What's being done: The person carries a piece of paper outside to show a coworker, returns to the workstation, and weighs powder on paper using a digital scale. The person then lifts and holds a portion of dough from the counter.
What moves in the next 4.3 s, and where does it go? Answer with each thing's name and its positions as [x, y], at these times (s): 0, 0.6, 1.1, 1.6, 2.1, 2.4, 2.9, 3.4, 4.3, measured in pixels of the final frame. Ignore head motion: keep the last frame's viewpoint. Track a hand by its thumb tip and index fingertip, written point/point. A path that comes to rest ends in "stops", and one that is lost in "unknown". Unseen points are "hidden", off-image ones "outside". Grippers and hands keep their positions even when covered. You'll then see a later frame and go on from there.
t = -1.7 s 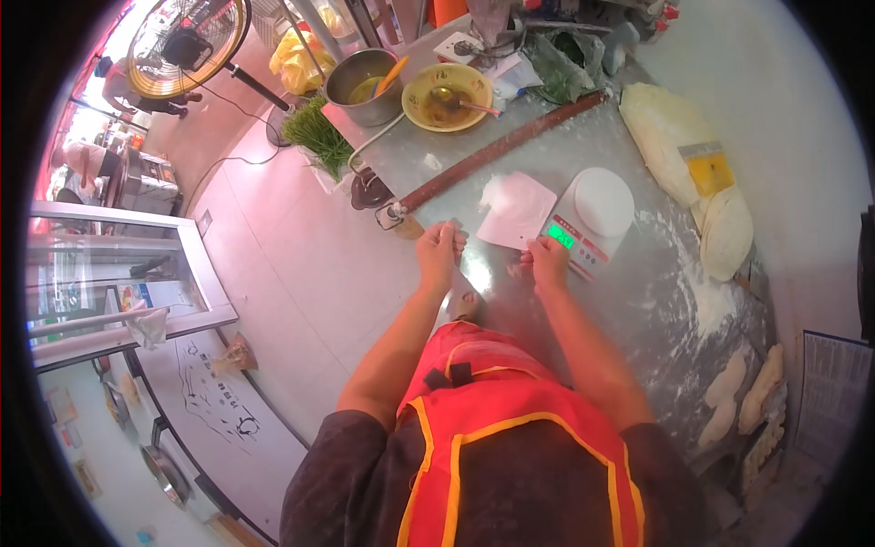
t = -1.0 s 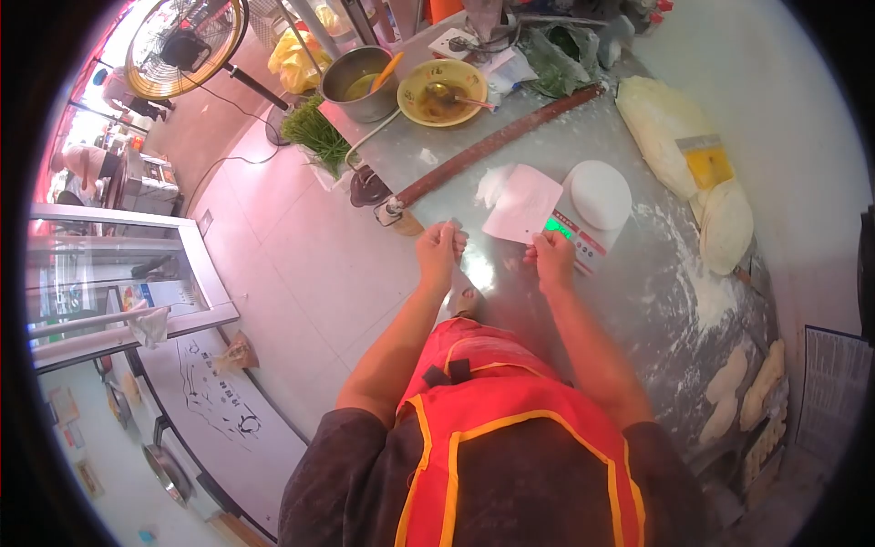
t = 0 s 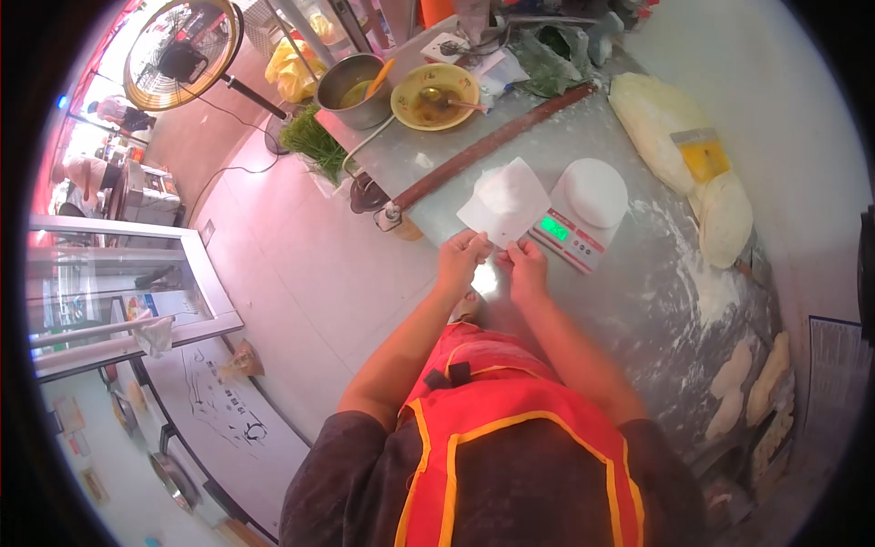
white sheet of paper: [503, 202] [568, 188] [522, 211] [479, 219] [490, 212] [527, 191] [591, 191] [597, 194] [599, 194]
left hand: [485, 236]/[489, 247] [537, 199]/[539, 209] [492, 231]/[496, 239] [460, 235]/[463, 245] [462, 230]/[464, 240] [493, 208]/[494, 220] [561, 190]/[562, 198] [569, 186]/[568, 194] [569, 182]/[562, 184]
right hand: [510, 243]/[510, 243] [585, 259]/[581, 254] [586, 223]/[581, 210] [506, 193]/[491, 182] [543, 192]/[536, 177] [597, 233]/[602, 217] [632, 267]/[639, 253] [627, 220]/[624, 220] [625, 220]/[623, 223]

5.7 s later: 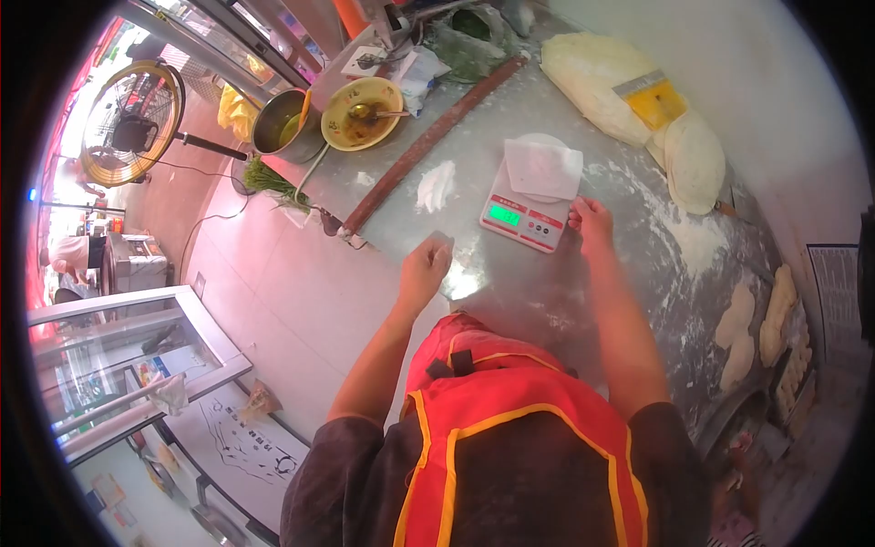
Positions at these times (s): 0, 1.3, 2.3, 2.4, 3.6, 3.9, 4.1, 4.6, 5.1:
white sheet of paper: [543, 170] [487, 220] [467, 211] [470, 210] [547, 176] [542, 171] stops
left hand: [444, 250]/[444, 261] [417, 215]/[412, 193] [416, 213]/[411, 185] [406, 215]/[397, 186] [415, 293]/[417, 288] [458, 290]/[463, 289] [471, 288]/[476, 289] [467, 314]/[473, 319] [484, 336]/[487, 335]
right hand: [577, 201]/[575, 200] [528, 236]/[528, 236] [505, 231]/[506, 232] [508, 230]/[510, 231] [573, 209]/[574, 207] [571, 208]/[573, 208] [582, 199]/[578, 201] [590, 222]/[589, 221] [591, 220]/[587, 221]

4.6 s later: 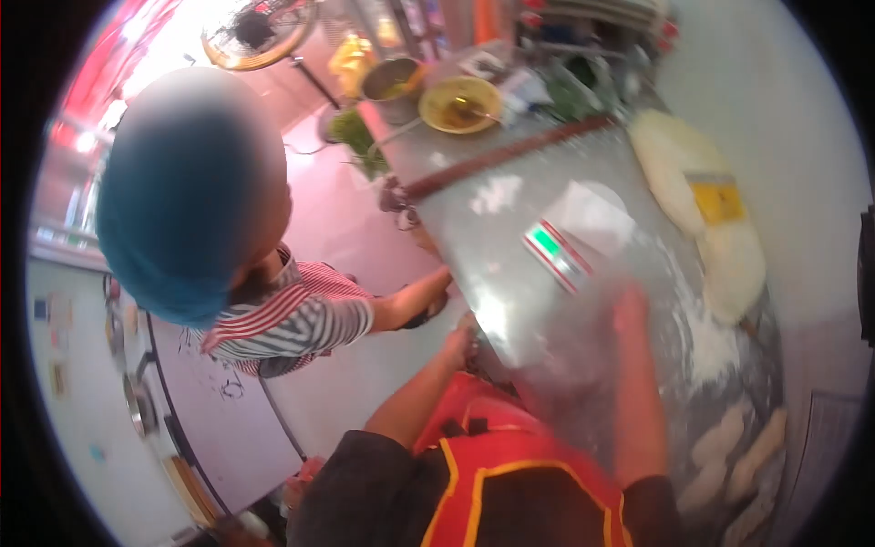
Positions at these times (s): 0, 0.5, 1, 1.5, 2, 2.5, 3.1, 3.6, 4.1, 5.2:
white sheet of paper: [596, 220] [596, 220] [596, 220] [596, 220] [598, 220] [565, 225] [543, 215] [538, 210] [538, 211] [596, 214]
left hand: [473, 326]/[475, 332] [479, 347]/[482, 348] [477, 346]/[478, 347] [484, 350]/[479, 349] [500, 354]/[496, 351] [537, 269]/[533, 240] [512, 217]/[506, 194] [505, 201]/[503, 180] [501, 196]/[502, 181] [467, 231]/[459, 199]
right hand: [621, 281]/[620, 281] [623, 277]/[619, 278] [617, 262]/[613, 263] [611, 259]/[613, 264] [617, 256]/[617, 259] [590, 257]/[588, 263] [569, 241]/[567, 249] [564, 236]/[562, 245] [565, 238]/[562, 245] [612, 249]/[610, 254]

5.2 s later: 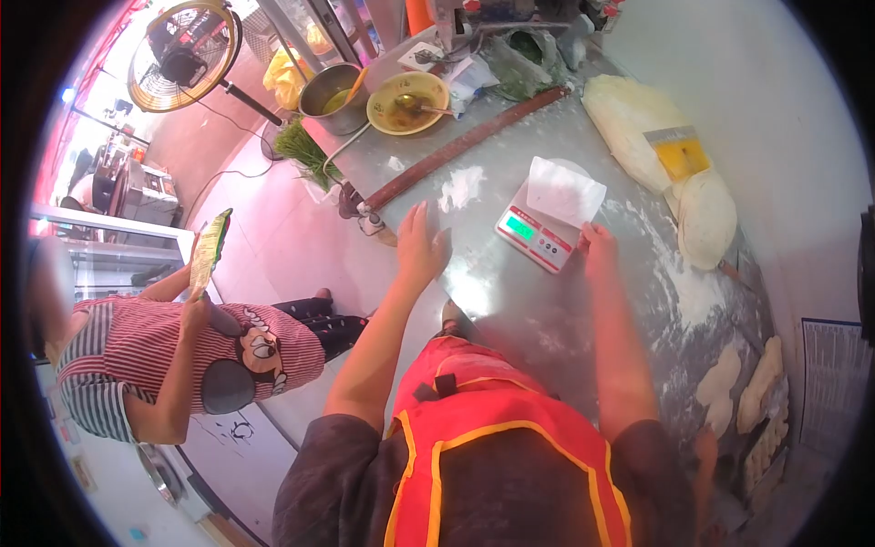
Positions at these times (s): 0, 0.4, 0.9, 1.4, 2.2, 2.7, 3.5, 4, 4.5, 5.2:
white sheet of paper: [565, 193] [568, 194] [568, 193] [568, 193] [566, 192] [546, 197] [498, 206] [501, 205] [543, 195] [564, 194]
left hand: [440, 235]/[425, 205] [434, 255]/[421, 226] [448, 263]/[438, 234] [501, 301]/[500, 276] [490, 275]/[487, 250] [488, 240]/[484, 213] [462, 199]/[458, 178] [462, 199]/[460, 180] [452, 206]/[445, 193] [459, 243]/[453, 218]
right hand: [585, 224]/[584, 229] [587, 224]/[586, 227] [592, 231]/[590, 234] [569, 301]/[570, 300] [584, 222]/[584, 226] [570, 227]/[571, 230] [529, 227]/[529, 232] [532, 226]/[531, 231] [567, 226]/[565, 232] [586, 228]/[584, 231]

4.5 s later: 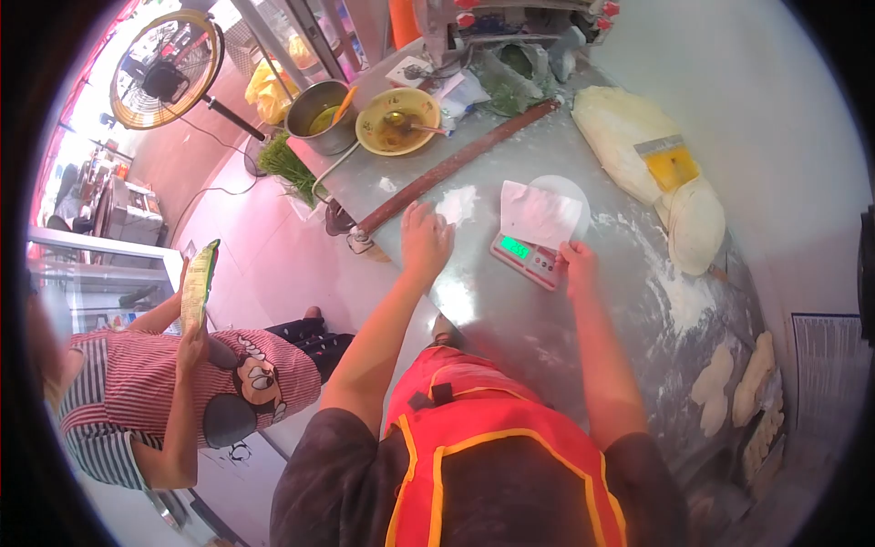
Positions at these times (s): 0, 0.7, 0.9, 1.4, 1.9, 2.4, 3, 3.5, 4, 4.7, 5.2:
white sheet of paper: [539, 215] [558, 211] [558, 212] [558, 212] [557, 211] [556, 209] [501, 241] [455, 264] [450, 274] stops
left hand: [448, 229]/[441, 216] [458, 267]/[451, 242] [451, 280]/[446, 256] [462, 311]/[457, 289] [455, 316]/[450, 297] [446, 316]/[438, 297] [362, 239]/[351, 237] [344, 207]/[347, 212] [399, 290]/[405, 297] [424, 307]/[427, 310] [423, 311]/[426, 317]
right hand: [563, 244]/[561, 250] [580, 244]/[579, 247] [589, 254]/[586, 255] [588, 261]/[585, 260] [578, 246]/[576, 245] [572, 245]/[571, 241] [537, 268]/[533, 267] [492, 284]/[488, 288] [485, 289]/[483, 293] [491, 290]/[488, 293] [560, 291]/[562, 282]

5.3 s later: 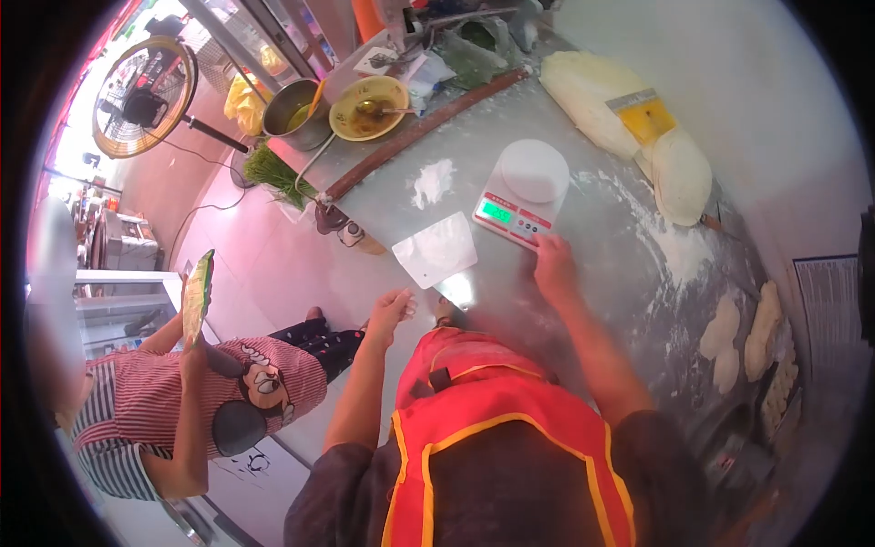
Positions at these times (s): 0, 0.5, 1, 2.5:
white and red digital scale: [522, 194] [522, 193] [518, 147] [545, 117]
left hand: [408, 292]/[412, 298] [391, 319]/[396, 326] [382, 328]/[386, 335] [547, 263]/[544, 263]
right hand: [545, 252]/[545, 238] [533, 255]/[536, 231] [530, 201]/[549, 178] [677, 226]/[680, 224]

